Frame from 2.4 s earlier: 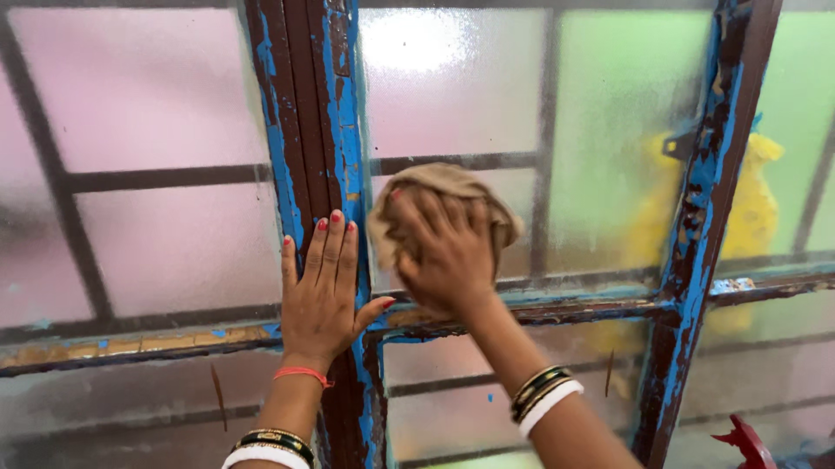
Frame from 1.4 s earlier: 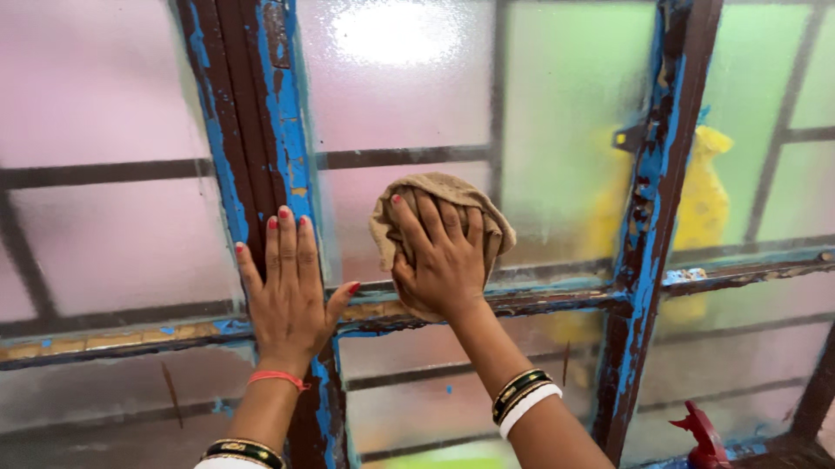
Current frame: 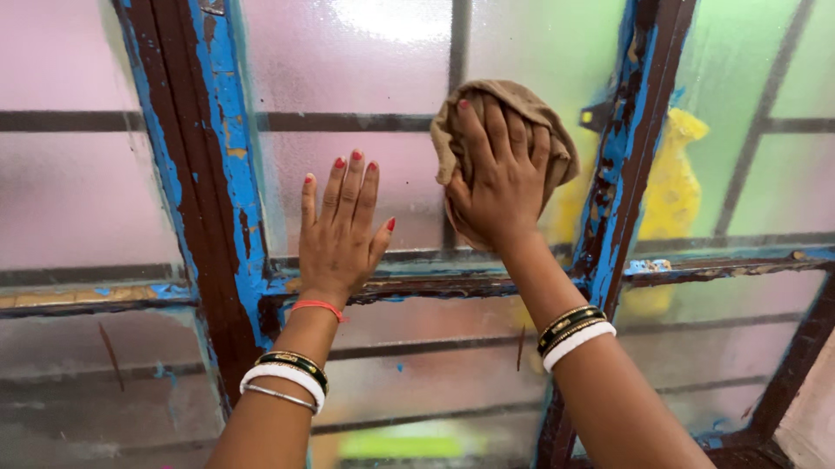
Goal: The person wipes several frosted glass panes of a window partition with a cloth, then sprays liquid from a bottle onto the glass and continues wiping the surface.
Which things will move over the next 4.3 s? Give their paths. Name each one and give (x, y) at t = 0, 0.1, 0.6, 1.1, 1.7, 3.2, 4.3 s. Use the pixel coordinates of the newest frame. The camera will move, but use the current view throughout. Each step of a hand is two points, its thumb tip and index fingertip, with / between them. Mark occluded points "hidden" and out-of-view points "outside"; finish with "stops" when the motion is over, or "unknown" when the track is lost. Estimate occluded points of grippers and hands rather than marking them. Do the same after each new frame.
tan cloth: (505, 154) (520, 161) (503, 161) (553, 190) (574, 119) (475, 175) (331, 176)
left hand: (391, 222)/(372, 164) (391, 222)/(372, 164) (394, 226)/(378, 167) (441, 189)/(435, 130) (439, 149)/(438, 91) (344, 158)/(338, 98) (303, 166)/(256, 78)
right hand: (449, 166)/(466, 102) (463, 174)/(486, 112) (453, 180)/(461, 120) (498, 190)/(528, 134) (520, 115)/(555, 58) (423, 173)/(451, 118) (266, 193)/(272, 124)

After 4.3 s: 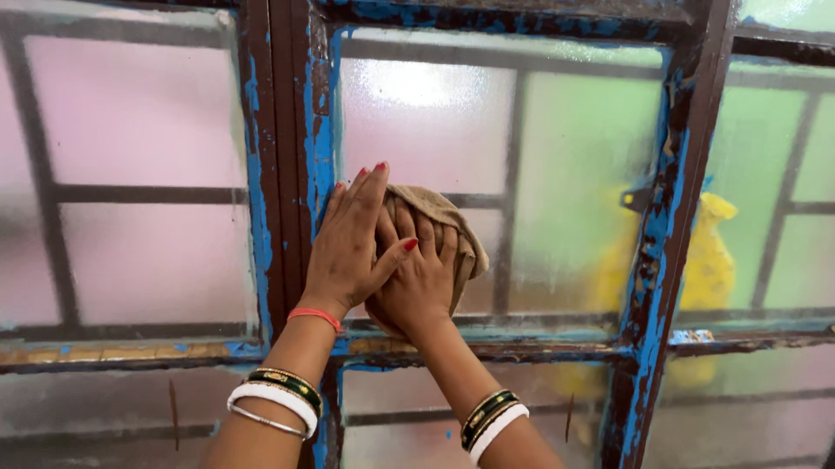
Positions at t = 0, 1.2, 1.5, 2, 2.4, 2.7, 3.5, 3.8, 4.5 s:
tan cloth: (428, 248) (672, 287) (771, 320) (815, 420) outside outside (834, 448) outside outside
left hand: (415, 240)/(383, 167) (610, 309)/(588, 253) (710, 345)/(681, 289) (808, 459)/(752, 396) outside/(712, 453) outside/(715, 456) (798, 451)/(780, 425) outside outside
right hand: (368, 261)/(382, 202) (647, 279)/(645, 242) (750, 305)/(759, 270) (805, 401)/(805, 367) (781, 456)/(770, 422) outside/(756, 445) (831, 424)/(821, 389) outside outside

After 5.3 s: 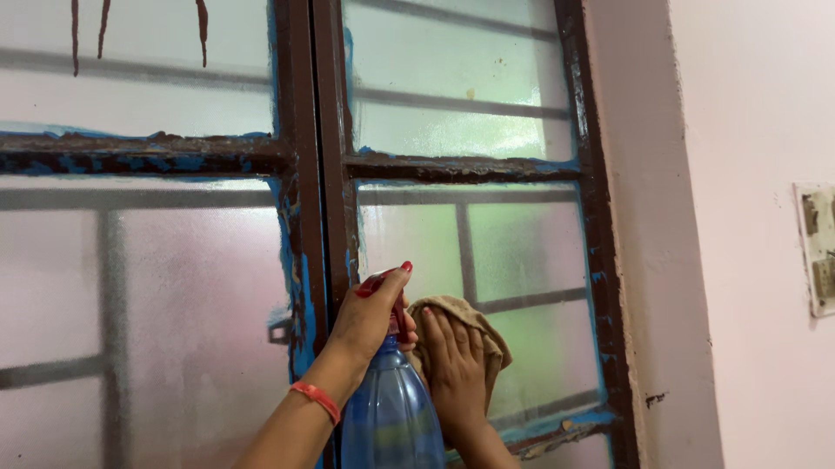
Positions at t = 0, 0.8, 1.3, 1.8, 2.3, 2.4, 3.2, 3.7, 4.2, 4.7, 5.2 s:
tan cloth: (459, 349) (517, 324) (588, 269) (560, 325) (521, 287) (522, 298) (460, 266) (417, 319) (420, 309) (475, 342) (442, 393)
blue spray bottle with dark red trigger: (389, 393) (511, 363) (595, 351) (558, 350) (483, 361) (481, 361) (395, 400) (374, 423) (376, 428) (381, 434) (409, 451)
left hand: (406, 267)/(406, 306) (491, 236)/(489, 271) (563, 229)/(556, 262) (524, 233)/(518, 267) (466, 233)/(461, 275) (455, 234)/(453, 275) (387, 261)/(388, 302) (360, 287)/(371, 319) (360, 295)/(368, 325) (364, 302)/(369, 338) (380, 319)/(387, 349)
right hand: (410, 355)/(427, 308) (477, 337)/(480, 295) (547, 262)/(575, 221) (520, 320)/(539, 278) (481, 285)/(504, 242) (482, 296)/(503, 251) (417, 272)/(435, 219) (368, 343)/(382, 284) (373, 319)/(395, 264) (434, 349)/(452, 300) (402, 417)/(409, 356)

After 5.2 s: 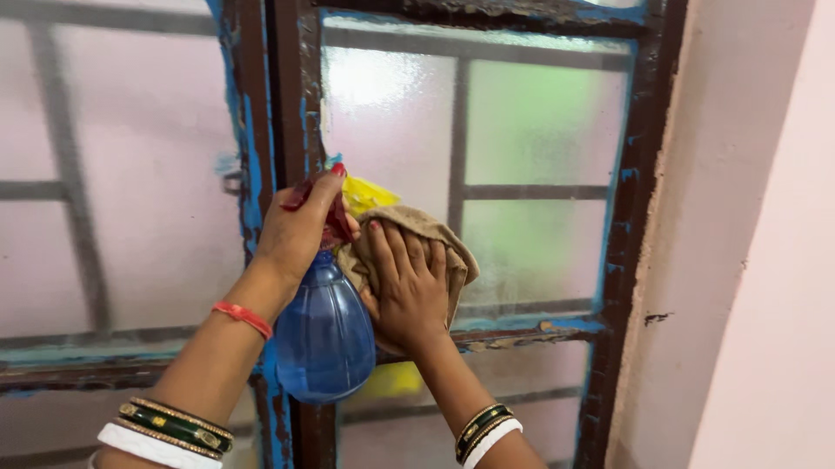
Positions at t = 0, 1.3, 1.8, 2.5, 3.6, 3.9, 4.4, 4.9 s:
tan cloth: (411, 267) (542, 270) (592, 274) (571, 214) (481, 169) (442, 101) (356, 131) (320, 183)
blue spray bottle with dark red trigger: (324, 313) (405, 357) (443, 344) (442, 261) (333, 246) (309, 240) (230, 240) (125, 247)
left hand: (337, 170)/(345, 207) (436, 222)/(435, 258) (477, 213)/(472, 249) (476, 121)/(472, 166) (379, 84)/(376, 133) (349, 79)/(346, 127) (274, 63)/(275, 109) (158, 66)/(165, 117)
right hand: (364, 281)/(379, 222) (496, 265)/(535, 219) (554, 253)/(612, 220) (522, 210)/(554, 162) (428, 167)/(464, 102) (388, 103)/(419, 27) (284, 128)/(308, 60) (283, 166)/(295, 114)

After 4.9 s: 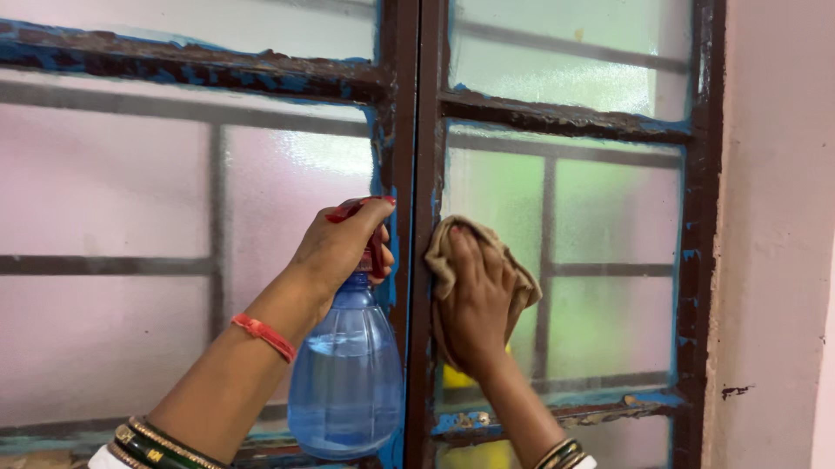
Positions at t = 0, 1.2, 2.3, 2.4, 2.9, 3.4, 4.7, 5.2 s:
tan cloth: (480, 287) (411, 266) (378, 226) (363, 238) (287, 205) (254, 230) (39, 261) outside
blue spray bottle with dark red trigger: (346, 352) (289, 337) (273, 333) (243, 347) (140, 367) (79, 365) outside outside
left hand: (388, 200)/(383, 237) (307, 194)/(312, 229) (307, 195)/(318, 228) (278, 205)/(292, 240) (192, 211)/(199, 254) (127, 203)/(139, 243) outside outside
right hand: (444, 271)/(460, 228) (366, 268)/(371, 210) (324, 215)/(339, 158) (307, 229)/(325, 173) (226, 207)/(249, 142) (196, 233)/(210, 160) outside outside

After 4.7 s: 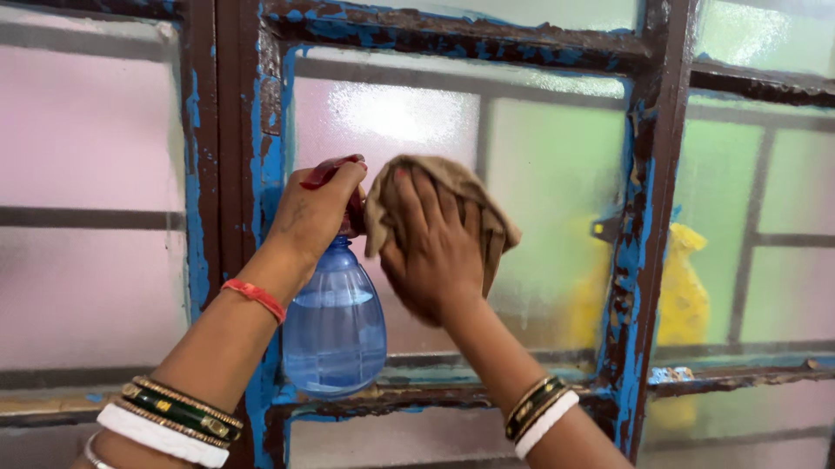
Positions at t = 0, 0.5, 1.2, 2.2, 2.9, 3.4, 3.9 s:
tan cloth: (441, 228) (397, 222) (351, 252) (573, 312) (664, 402) (729, 459) outside
blue spray bottle with dark red trigger: (334, 300) (294, 319) (254, 353) (429, 426) outside outside outside
left hand: (359, 164)/(365, 199) (316, 180)/(330, 207) (270, 215)/(288, 233) (456, 293)/(456, 321) (589, 387)/(570, 392) (693, 446)/(669, 431) outside
right hand: (387, 235)/(406, 170) (340, 233)/(353, 168) (289, 263)/(306, 201) (522, 309)/(540, 259) (631, 375)/(634, 334) (715, 418)/(718, 382) outside/(759, 444)

